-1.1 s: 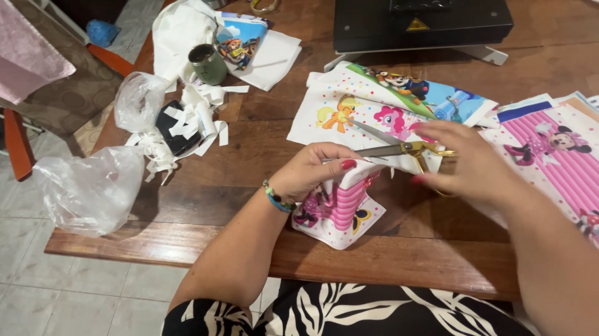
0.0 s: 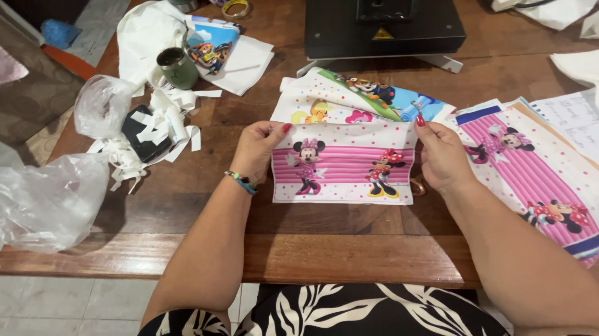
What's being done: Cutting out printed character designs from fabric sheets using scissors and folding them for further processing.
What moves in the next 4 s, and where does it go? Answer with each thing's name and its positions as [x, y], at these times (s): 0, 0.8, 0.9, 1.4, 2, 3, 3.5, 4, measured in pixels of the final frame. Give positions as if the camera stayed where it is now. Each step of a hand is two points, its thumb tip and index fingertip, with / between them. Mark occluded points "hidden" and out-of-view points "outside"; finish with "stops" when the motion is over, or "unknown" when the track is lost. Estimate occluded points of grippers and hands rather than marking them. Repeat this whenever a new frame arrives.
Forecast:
pink striped Minnie Mouse fabric piece: [343, 164] [490, 188] [492, 189] [491, 188] [493, 163] stops
black heat press top: [384, 22] [384, 22] [384, 22] [384, 22] [384, 22] [368, 13] hidden hidden
left hand: [293, 125]/[290, 126] [495, 108]/[482, 115] [509, 107]/[489, 115] [501, 103]/[488, 107] [425, 230]/[439, 229] [410, 227]/[422, 214] [411, 205]/[416, 195] [416, 215]/[421, 213]
right hand: [417, 120]/[408, 126] [593, 218]/[596, 216] outside outside [553, 154]/[551, 149] [346, 33]/[380, 29] unknown

